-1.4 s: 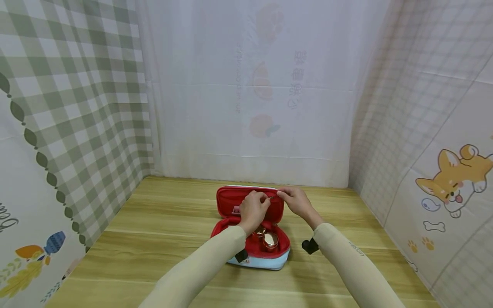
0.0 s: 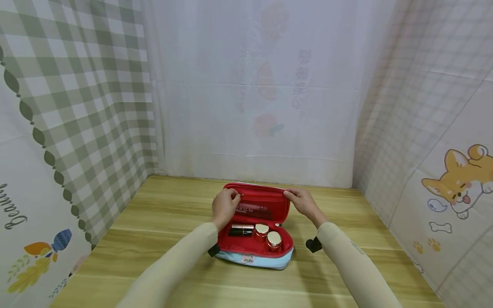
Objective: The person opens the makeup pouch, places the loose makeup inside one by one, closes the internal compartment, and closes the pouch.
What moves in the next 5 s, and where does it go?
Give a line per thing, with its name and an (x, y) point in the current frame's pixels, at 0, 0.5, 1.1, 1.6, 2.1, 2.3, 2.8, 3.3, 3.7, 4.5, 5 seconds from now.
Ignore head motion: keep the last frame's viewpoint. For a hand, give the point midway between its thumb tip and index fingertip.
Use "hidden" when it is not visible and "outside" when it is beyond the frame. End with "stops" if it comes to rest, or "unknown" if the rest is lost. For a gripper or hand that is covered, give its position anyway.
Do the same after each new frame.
light blue makeup pouch with red trim: (255, 228) (254, 228) (252, 228) (252, 228) (252, 229) (252, 229) (252, 230) (252, 235) (252, 239) stops
left hand: (244, 198) (229, 194) (224, 198) (225, 186) (227, 192) (227, 193) (227, 195) (223, 211) (223, 227) (224, 237) (251, 233)
right hand: (289, 193) (289, 195) (287, 194) (287, 197) (288, 202) (288, 202) (290, 203) (295, 223) (294, 237) (289, 251) (291, 243)

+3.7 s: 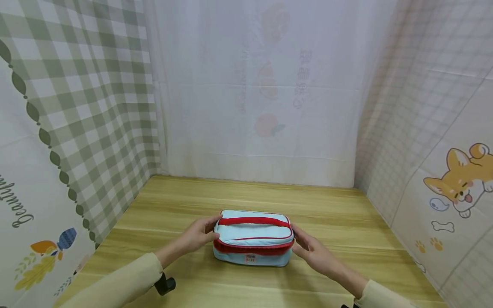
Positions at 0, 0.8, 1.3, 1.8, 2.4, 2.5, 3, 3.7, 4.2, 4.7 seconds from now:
left hand: (225, 226) (226, 236) (253, 232) (267, 236) stops
right hand: (296, 236) (291, 250) (293, 242) (299, 219) (285, 217) (284, 218) (283, 221) (288, 223) stops

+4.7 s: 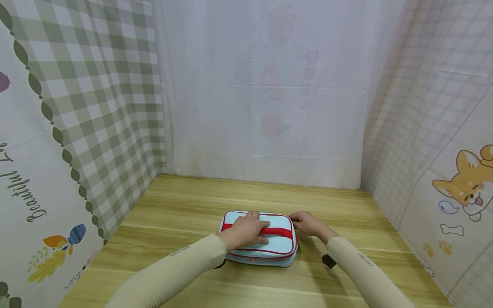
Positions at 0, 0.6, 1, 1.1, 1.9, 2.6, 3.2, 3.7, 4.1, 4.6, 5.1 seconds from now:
light blue makeup pouch with red trim: (258, 239) (259, 239) (259, 239) (259, 239) (257, 238) (256, 237) (249, 234) (253, 235) stops
left hand: (274, 237) (273, 236) (273, 235) (273, 235) (273, 234) (269, 232) (254, 225) (250, 224) (252, 217) (265, 213) (264, 215)
right hand: (292, 224) (299, 226) (306, 233) (307, 237) (304, 265) (300, 255) (290, 231) (285, 216) stops

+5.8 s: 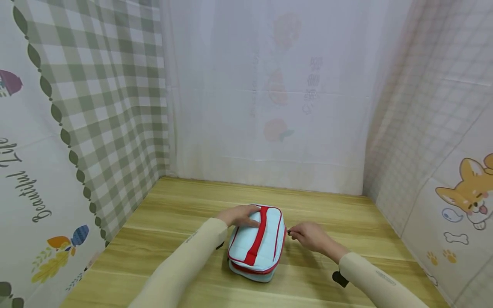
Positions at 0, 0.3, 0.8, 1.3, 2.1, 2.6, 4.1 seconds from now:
light blue makeup pouch with red trim: (257, 242) (256, 242) (255, 243) (257, 241) (262, 233) stops
left hand: (265, 219) (265, 219) (265, 219) (262, 218) (246, 220) (244, 227) (253, 221)
right hand: (295, 237) (291, 251) (285, 284) (292, 278) (301, 242) (299, 218) (303, 224)

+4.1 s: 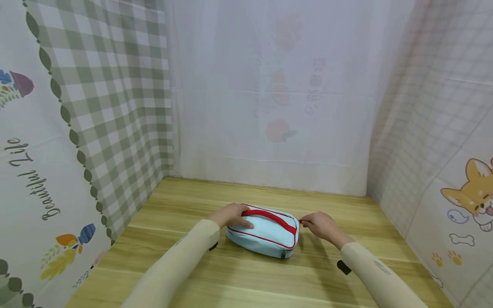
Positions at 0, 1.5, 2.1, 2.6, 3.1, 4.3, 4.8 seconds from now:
light blue makeup pouch with red trim: (263, 230) (262, 231) (262, 233) (262, 232) (262, 230) (258, 227) (253, 227)
left hand: (256, 221) (256, 220) (256, 220) (256, 219) (244, 203) (238, 215) (232, 227)
right hand: (307, 225) (298, 264) (297, 267) (292, 259) (291, 237) (293, 225) (288, 212)

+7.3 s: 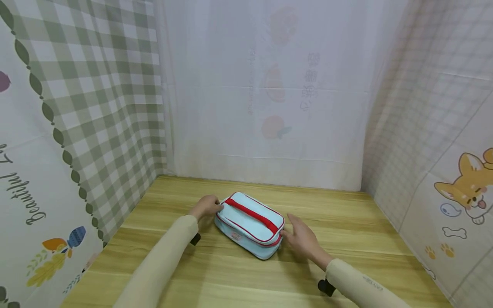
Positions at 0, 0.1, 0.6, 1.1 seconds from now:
right hand: (291, 225) (291, 225) (276, 233) (289, 222)

